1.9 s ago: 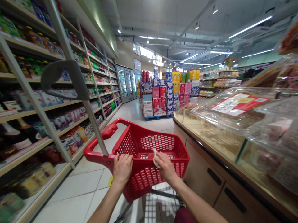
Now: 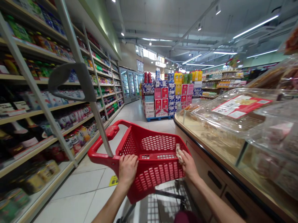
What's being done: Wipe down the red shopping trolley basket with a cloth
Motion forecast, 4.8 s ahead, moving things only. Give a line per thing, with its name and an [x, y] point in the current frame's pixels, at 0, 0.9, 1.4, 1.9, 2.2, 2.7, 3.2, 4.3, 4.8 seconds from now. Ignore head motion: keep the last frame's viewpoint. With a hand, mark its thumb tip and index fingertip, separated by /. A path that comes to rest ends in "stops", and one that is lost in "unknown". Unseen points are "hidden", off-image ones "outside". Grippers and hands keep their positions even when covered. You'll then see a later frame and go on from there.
off-white cleaning cloth: [179, 154] [173, 156] [157, 161] [130, 161] [97, 104] [93, 97] [98, 162] [118, 171] [142, 183]
red shopping trolley: [148, 159] [151, 161] [145, 157] [145, 157] [140, 159] [140, 164] [135, 169] [145, 160] [150, 154]
left hand: [137, 160]/[139, 158] [137, 163]/[141, 159] [152, 166]/[153, 164] [127, 164]/[129, 167] [110, 148]/[117, 148] [100, 164]/[113, 151] [88, 164]/[97, 152] [96, 166]/[109, 152] [143, 154]/[143, 153]
right hand: [183, 162]/[177, 153] [174, 161]/[169, 155] [158, 154]/[158, 146] [133, 162]/[128, 154] [104, 109]/[94, 98] [96, 125]/[86, 124] [99, 150]/[96, 146] [123, 177]/[117, 176] [140, 182]/[135, 184]

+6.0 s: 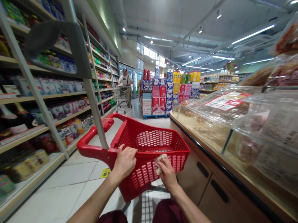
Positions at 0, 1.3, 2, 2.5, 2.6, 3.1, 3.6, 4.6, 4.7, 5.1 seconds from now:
off-white cleaning cloth: [161, 162] [164, 167] [181, 163] [171, 172] [170, 167] [161, 162] [144, 183] [157, 163] [157, 173] [163, 178]
red shopping trolley: [144, 155] [145, 160] [146, 163] [148, 165] [147, 162] [145, 161] [146, 164] [144, 160] [145, 162] [147, 159]
left hand: [133, 156]/[139, 154] [162, 158]/[168, 163] [146, 161]/[146, 160] [141, 163]/[148, 162] [140, 164]/[148, 162] [140, 166]/[149, 161] [118, 166]/[128, 156] [134, 169]/[143, 157] [138, 170]/[146, 159] [141, 170]/[147, 158]
right hand: [162, 164]/[156, 158] [165, 175]/[166, 159] [188, 175]/[183, 164] [174, 178]/[167, 169] [173, 179]/[165, 171] [163, 177]/[156, 170] [146, 187]/[137, 181] [160, 180]/[153, 172] [162, 182]/[153, 175] [169, 179]/[161, 172]

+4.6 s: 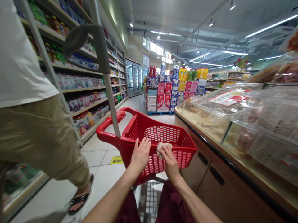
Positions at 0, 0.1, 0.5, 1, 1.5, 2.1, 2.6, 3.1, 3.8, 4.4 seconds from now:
off-white cleaning cloth: [163, 149] [163, 157] [168, 162] [177, 149] [190, 153] [177, 143] [181, 143] [183, 144] [182, 145] [175, 147]
left hand: [145, 152]/[152, 143] [148, 153]/[154, 145] [150, 154]/[155, 145] [153, 158]/[158, 149] [153, 159]/[158, 148] [152, 158]/[156, 146] [145, 157]/[148, 143] [146, 159]/[148, 144] [149, 161]/[152, 146] [157, 163]/[157, 147]
right hand: [166, 163]/[160, 156] [167, 164]/[160, 158] [173, 163]/[167, 157] [182, 160]/[178, 151] [193, 162]/[188, 154] [185, 153]/[181, 144] [182, 152]/[176, 143] [184, 152]/[178, 143] [185, 151]/[179, 145] [184, 153]/[179, 146]

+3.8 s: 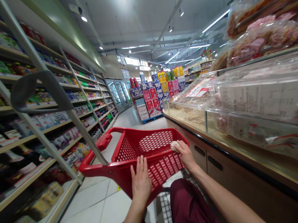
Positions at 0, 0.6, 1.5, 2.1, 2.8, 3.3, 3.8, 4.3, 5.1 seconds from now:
off-white cleaning cloth: [175, 146] [169, 150] [177, 147] [165, 152] [161, 153] [177, 147] [170, 150] [160, 154] [165, 153]
left hand: [146, 176]/[145, 159] [154, 174]/[151, 158] [146, 178]/[146, 160] [148, 175]/[147, 159] [149, 174]/[147, 158] [149, 176]/[147, 158] stops
right hand: [179, 152]/[171, 148] [178, 153]/[172, 149] [179, 155]/[172, 149] [174, 158]/[165, 152] [170, 155]/[163, 151] [178, 152]/[170, 148] [175, 155]/[168, 149] [172, 156]/[163, 152] [178, 156]/[169, 151]

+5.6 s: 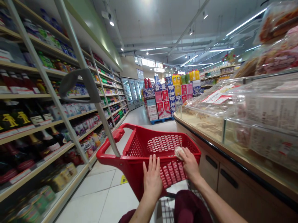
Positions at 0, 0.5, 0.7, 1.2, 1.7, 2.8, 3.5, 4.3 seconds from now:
off-white cleaning cloth: [179, 152] [173, 153] [162, 156] [173, 153] [172, 153] [127, 155] [108, 125] [130, 183]
left hand: [159, 174]/[159, 158] [152, 173]/[151, 157] [152, 173]/[152, 158] [150, 173]/[149, 157] [148, 173]/[147, 157] [118, 169]/[119, 154] [107, 170]/[111, 153] [107, 171]/[112, 153]
right hand: [183, 160]/[174, 153] [178, 162]/[170, 152] [174, 163]/[164, 154] [178, 160]/[169, 152] [175, 162]/[166, 152] [133, 162]/[125, 155] [110, 140]/[101, 138] [131, 188]/[124, 185]

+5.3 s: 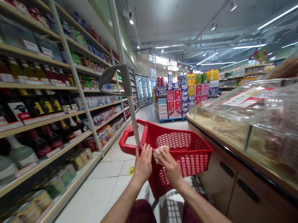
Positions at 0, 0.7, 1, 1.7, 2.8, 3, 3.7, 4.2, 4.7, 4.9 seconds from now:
off-white cleaning cloth: [160, 153] [177, 165] [182, 172] [189, 167] [203, 155] [203, 167] [197, 150] [184, 150] [180, 150] [150, 150]
red shopping trolley: [169, 153] [170, 152] [169, 151] [168, 151] [164, 151] [165, 152] [161, 153] [161, 155] [164, 155] [165, 154]
left hand: [148, 162]/[152, 148] [159, 164]/[162, 150] [163, 164]/[165, 151] [170, 165]/[173, 152] [166, 164]/[168, 151] [164, 164]/[167, 151] [155, 165]/[155, 151] [156, 169]/[156, 154] [125, 156]/[124, 146] [126, 154]/[126, 146]
right hand: [165, 166]/[158, 161] [181, 169]/[173, 163] [185, 170]/[178, 165] [194, 168]/[186, 162] [207, 166]/[201, 157] [210, 172]/[203, 163] [197, 155]/[189, 149] [189, 156]/[182, 148] [185, 156]/[178, 148] [155, 153]/[149, 147]

